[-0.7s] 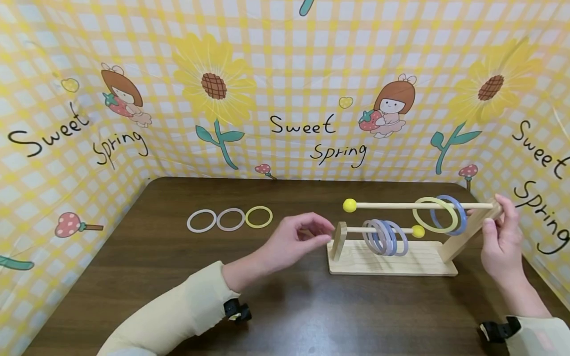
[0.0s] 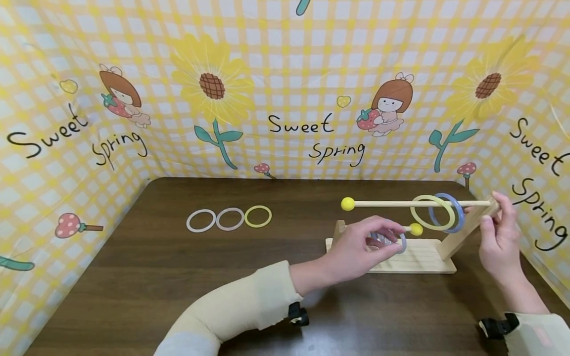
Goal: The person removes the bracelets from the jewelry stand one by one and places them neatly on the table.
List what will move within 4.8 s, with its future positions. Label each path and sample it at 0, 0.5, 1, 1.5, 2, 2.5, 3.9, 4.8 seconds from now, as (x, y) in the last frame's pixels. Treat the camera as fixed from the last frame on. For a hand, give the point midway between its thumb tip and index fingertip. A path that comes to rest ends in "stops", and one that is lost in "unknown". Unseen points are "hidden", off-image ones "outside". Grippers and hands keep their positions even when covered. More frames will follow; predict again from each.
pale yellow bracelet: (433, 213) (433, 213) (433, 213) (434, 216) (416, 214) (393, 211) (351, 205) (338, 202)
left hand: (391, 239) (417, 231) (427, 229) (432, 233) (409, 230) (383, 228) (340, 221) (318, 208)

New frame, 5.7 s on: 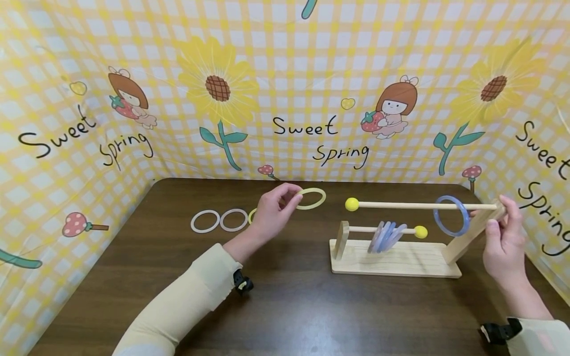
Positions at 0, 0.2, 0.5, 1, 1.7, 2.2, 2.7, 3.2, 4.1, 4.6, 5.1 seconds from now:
pale yellow bracelet: (309, 199) (301, 200) (292, 201) (294, 213) (289, 217) stops
left hand: (293, 194) (286, 192) (280, 194) (283, 204) (280, 205) (281, 207) (289, 200) (314, 212) (392, 241) (423, 236) (439, 230)

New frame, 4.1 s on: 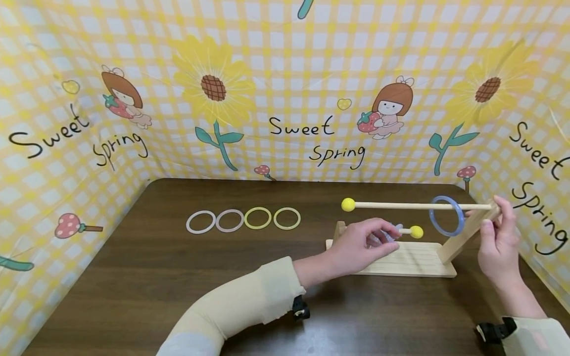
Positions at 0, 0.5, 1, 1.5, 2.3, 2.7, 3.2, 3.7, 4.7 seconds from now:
dark blue bracelet: (446, 216) (446, 216) (446, 216) (446, 218) (420, 217) (401, 216) (380, 213) (370, 212) (350, 204)
left hand: (388, 241) (419, 236) (435, 230) (442, 236) (409, 229) (390, 228) (367, 225) (355, 225) (329, 213)

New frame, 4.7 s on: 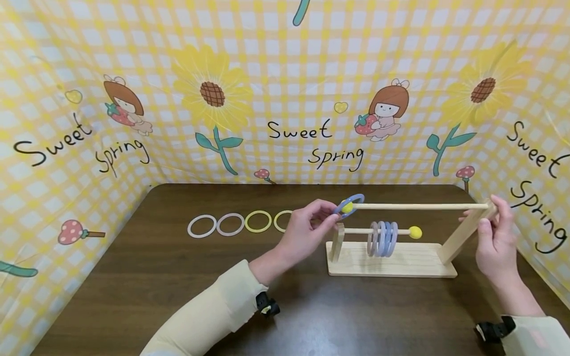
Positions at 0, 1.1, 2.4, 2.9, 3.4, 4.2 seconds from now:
dark blue bracelet: (348, 206) (289, 210) (205, 228) (190, 242) (188, 259) (188, 256)
left hand: (327, 215) (270, 210) (185, 221) (177, 231) (181, 244) (188, 242)

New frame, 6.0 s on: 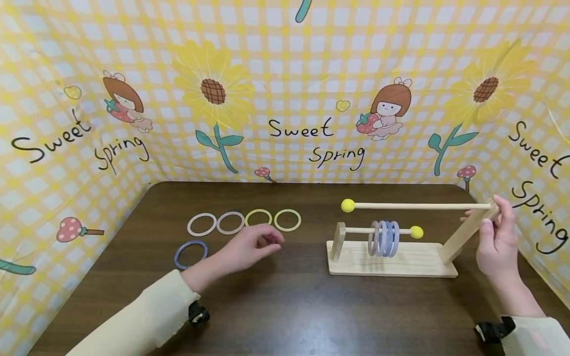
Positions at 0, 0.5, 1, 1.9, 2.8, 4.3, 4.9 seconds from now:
pale lavender bracelet: (395, 238) (395, 238) (395, 238) (395, 238) (405, 237) (412, 243) (416, 240)
left hand: (272, 245) (315, 255) (351, 256) (384, 259) (388, 256) (410, 253) (411, 251)

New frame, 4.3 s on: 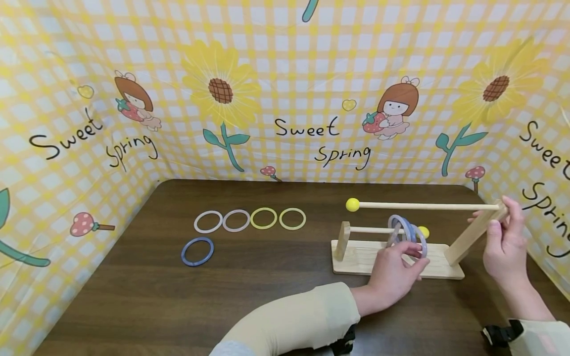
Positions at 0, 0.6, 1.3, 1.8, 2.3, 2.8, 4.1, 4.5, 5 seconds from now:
pale lavender bracelet: (418, 243) (422, 240) (434, 251) (411, 265) (359, 265) (303, 242) (236, 240) (231, 247) (230, 250)
left hand: (415, 253) (416, 251) (419, 265) (390, 275) (338, 266) (284, 237) (224, 227) (224, 233) (226, 236)

